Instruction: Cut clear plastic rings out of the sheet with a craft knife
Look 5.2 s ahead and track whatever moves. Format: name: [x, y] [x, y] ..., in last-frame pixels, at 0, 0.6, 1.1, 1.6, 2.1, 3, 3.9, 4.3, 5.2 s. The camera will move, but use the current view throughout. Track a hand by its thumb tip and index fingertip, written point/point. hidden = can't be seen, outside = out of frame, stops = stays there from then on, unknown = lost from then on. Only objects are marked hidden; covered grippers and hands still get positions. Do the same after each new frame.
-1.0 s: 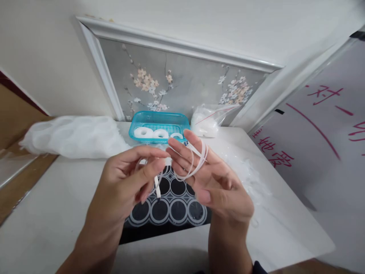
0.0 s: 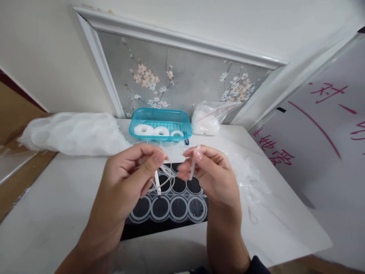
bunch of thin clear plastic rings: [170, 172] [188, 172] [181, 165] [179, 166] [179, 170] [178, 168] [172, 170] [174, 169] [177, 167]
left hand: [165, 151]/[166, 160] [186, 163]/[180, 171] [183, 166]/[181, 172] [182, 169]/[178, 180] [179, 170]/[174, 174] [170, 167]/[164, 172] [167, 166]/[159, 166] [168, 167]/[161, 169] [176, 166]/[172, 172]
right hand: [194, 150]/[188, 158] [221, 140]/[217, 165] [195, 160]/[190, 159] [191, 161]/[185, 163] [206, 152]/[202, 165] [252, 141]/[205, 139] [264, 140]/[228, 164] [272, 145]/[226, 163] [196, 157]/[192, 161]

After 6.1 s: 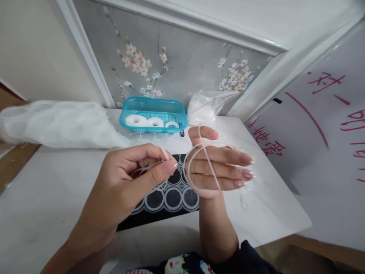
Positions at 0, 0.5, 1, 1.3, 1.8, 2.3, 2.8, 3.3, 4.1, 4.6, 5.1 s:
bunch of thin clear plastic rings: [187, 164] [189, 165] [190, 165] [173, 162] [172, 160] [190, 166] [182, 162] [182, 163] [182, 165] [169, 153] [154, 161]
left hand: [179, 161]/[175, 169] [177, 162]/[178, 171] [170, 162]/[172, 167] [160, 150]/[162, 162] [163, 153]/[158, 162] [184, 163]/[183, 170] [181, 168]/[177, 176] [178, 173]/[172, 183] [175, 167]/[167, 176] [160, 166]/[157, 135] [146, 177]/[157, 132]
right hand: [225, 146]/[218, 136] [224, 138]/[226, 132] [218, 136]/[208, 131] [204, 138]/[199, 137] [188, 147]/[175, 136] [199, 130]/[175, 131] [194, 132]/[172, 132] [196, 133]/[180, 131] [206, 130]/[193, 131] [178, 155]/[180, 139] [149, 171]/[148, 142]

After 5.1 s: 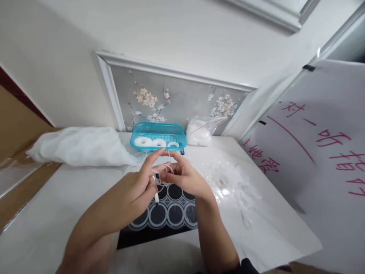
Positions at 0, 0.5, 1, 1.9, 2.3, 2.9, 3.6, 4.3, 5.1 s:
bunch of thin clear plastic rings: [163, 170] [158, 170] [160, 167] [162, 180] [167, 173] [158, 144] stops
white craft knife: [156, 194] [156, 194] [156, 194] [156, 194] [156, 194] [156, 194] [156, 194] [156, 194] [156, 186]
left hand: [158, 182]/[166, 149] [158, 179]/[165, 156] [166, 185]/[166, 153] [158, 179]/[160, 176] [162, 177]/[155, 194] [139, 176]/[133, 184] [139, 175]/[136, 179] [138, 172]/[137, 172] [130, 172]/[125, 166]
right hand: [160, 178]/[158, 156] [155, 181]/[156, 152] [163, 170]/[160, 158] [165, 179]/[161, 190] [176, 153]/[172, 144] [152, 143]/[154, 140] [153, 147]/[154, 144] [153, 147]/[154, 143] [154, 188]/[158, 190]

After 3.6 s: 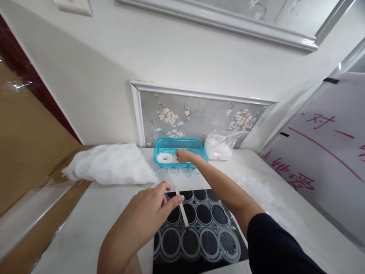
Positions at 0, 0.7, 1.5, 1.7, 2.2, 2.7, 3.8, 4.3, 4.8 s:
white craft knife: [182, 208] [182, 208] [184, 204] [192, 208] [236, 215] [237, 201] [194, 220] [195, 227] [199, 272]
clear plastic sheet with ring pattern: [197, 224] [197, 224] [197, 224] [197, 224] [197, 224] [202, 216] [200, 214] stops
left hand: [181, 195]/[173, 198] [180, 191]/[172, 190] [174, 192]/[161, 184] [184, 216]/[175, 204] [151, 215]/[151, 211] [160, 212]/[157, 215] [162, 265]/[171, 249] [165, 264]/[172, 250] [168, 258]/[168, 260]
right hand: [175, 161]/[175, 157] [175, 161]/[175, 157] [182, 207]/[186, 209] [191, 208]/[192, 212] [235, 223]/[236, 226] [239, 209]/[239, 213] [175, 230]/[174, 228] [177, 237]/[174, 240] [178, 251]/[171, 254]

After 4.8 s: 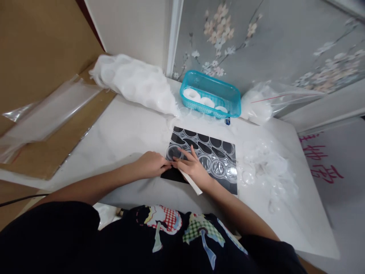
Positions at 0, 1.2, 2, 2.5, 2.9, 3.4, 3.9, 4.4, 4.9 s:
white craft knife: [189, 180] [210, 166] [224, 169] [223, 170] [223, 170] [216, 182] [242, 173] [243, 175] [275, 168]
left hand: [168, 166]/[167, 168] [185, 183]/[186, 173] [193, 186]/[196, 176] [199, 187]/[201, 177] [199, 188]/[200, 176] [203, 197]/[203, 177] [210, 196]/[208, 183] stops
right hand: [177, 166]/[171, 165] [193, 166]/[188, 163] [210, 168]/[204, 167] [209, 168]/[204, 165] [210, 168]/[204, 165] [206, 172]/[199, 168] [226, 169]/[218, 167] [226, 170]/[217, 168] [260, 158]/[250, 155]

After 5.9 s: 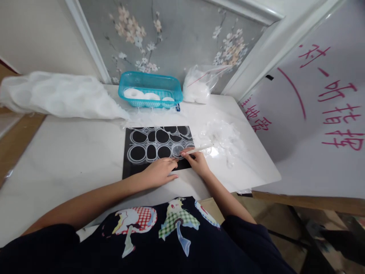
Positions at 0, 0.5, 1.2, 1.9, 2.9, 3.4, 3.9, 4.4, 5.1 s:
white craft knife: [197, 150] [192, 158] [211, 151] [211, 152] [228, 144] [211, 156] [212, 157] [202, 162] [200, 156]
left hand: [176, 176]/[176, 171] [178, 175]/[177, 170] [187, 179]/[186, 169] [191, 176]/[190, 165] [190, 179]/[189, 167] [190, 178]/[189, 166] [191, 178]/[190, 166] [192, 179]/[191, 165] [177, 176]/[177, 168]
right hand: [182, 152]/[179, 155] [181, 158]/[176, 159] [198, 150]/[193, 151] [195, 152]/[191, 153] [213, 140]/[210, 141] [195, 154]/[191, 155] [195, 154]/[191, 155] [202, 150]/[197, 149] [183, 155]/[180, 157]

